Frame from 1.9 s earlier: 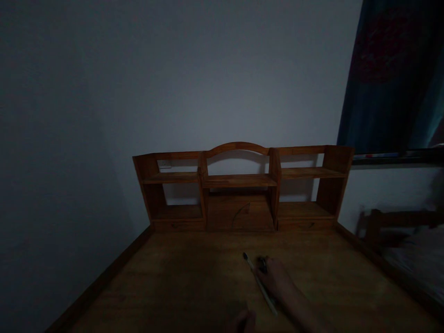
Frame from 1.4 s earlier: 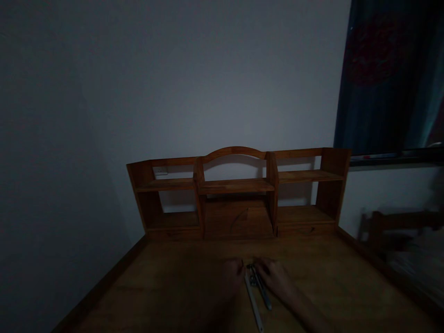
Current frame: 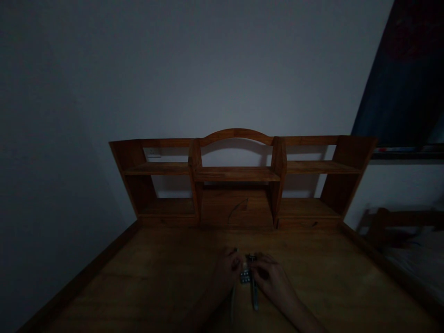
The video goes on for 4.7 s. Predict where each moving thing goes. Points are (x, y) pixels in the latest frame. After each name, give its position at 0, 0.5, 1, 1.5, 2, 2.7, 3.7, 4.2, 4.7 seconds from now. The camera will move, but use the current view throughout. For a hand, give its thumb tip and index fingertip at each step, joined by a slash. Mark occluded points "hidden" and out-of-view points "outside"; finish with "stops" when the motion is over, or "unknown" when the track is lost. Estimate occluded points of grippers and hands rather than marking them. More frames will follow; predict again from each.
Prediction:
silver and black razor: (253, 282) (258, 280) (259, 280) (259, 280) (259, 280) (259, 280) (261, 280) (259, 281) (260, 256)
left hand: (239, 264)/(243, 265) (237, 263)/(244, 264) (236, 263)/(245, 265) (243, 267)/(247, 267) (243, 266)/(246, 268) (242, 266)/(245, 269) (244, 267)/(249, 271) (243, 263)/(247, 265) (231, 247)/(235, 250)
right hand: (256, 270)/(249, 269) (258, 268)/(250, 259) (257, 269)/(251, 249) (257, 271)/(251, 249) (257, 270)/(250, 251) (257, 270)/(250, 254) (259, 272)/(251, 252) (258, 272)/(252, 251) (261, 258)/(259, 244)

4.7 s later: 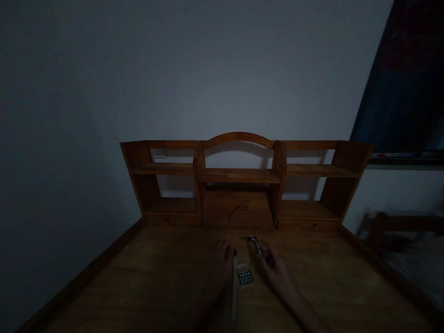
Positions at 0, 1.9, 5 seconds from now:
white toothbrush: (234, 287) (235, 294) (213, 300)
silver and black razor: (260, 254) (256, 259) (274, 252)
left hand: (233, 245)/(236, 249) (241, 257)/(244, 250) unknown
right hand: (261, 255)/(259, 243) (257, 257)/(260, 271) (268, 249)/(263, 253)

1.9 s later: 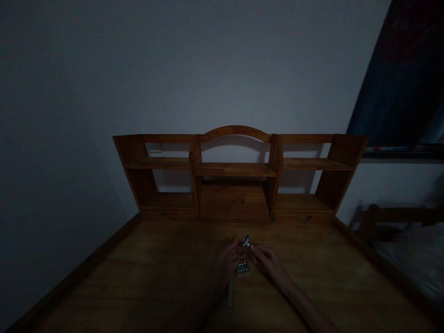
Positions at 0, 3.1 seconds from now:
white toothbrush: (231, 282) (210, 288)
silver and black razor: (251, 250) (269, 243)
right hand: (253, 247)/(255, 261) (263, 240)/(259, 244)

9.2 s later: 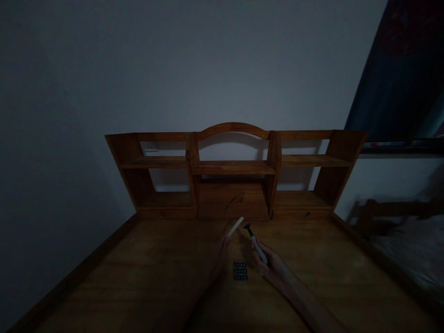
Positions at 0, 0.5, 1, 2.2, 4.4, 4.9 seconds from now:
right hand: (257, 240)/(252, 248) (258, 240)/(252, 248) (257, 240)/(252, 249) (257, 240)/(251, 245) (256, 246)/(251, 238) (258, 245)/(255, 235)

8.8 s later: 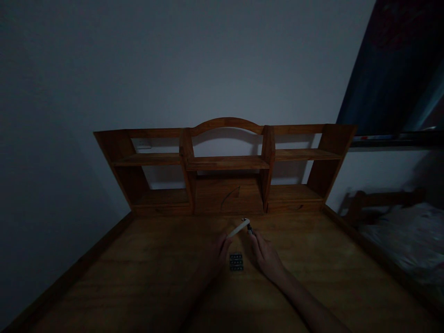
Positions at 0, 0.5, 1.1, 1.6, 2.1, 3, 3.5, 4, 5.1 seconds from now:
white toothbrush: (236, 231) (231, 227) (228, 223) (229, 226) stops

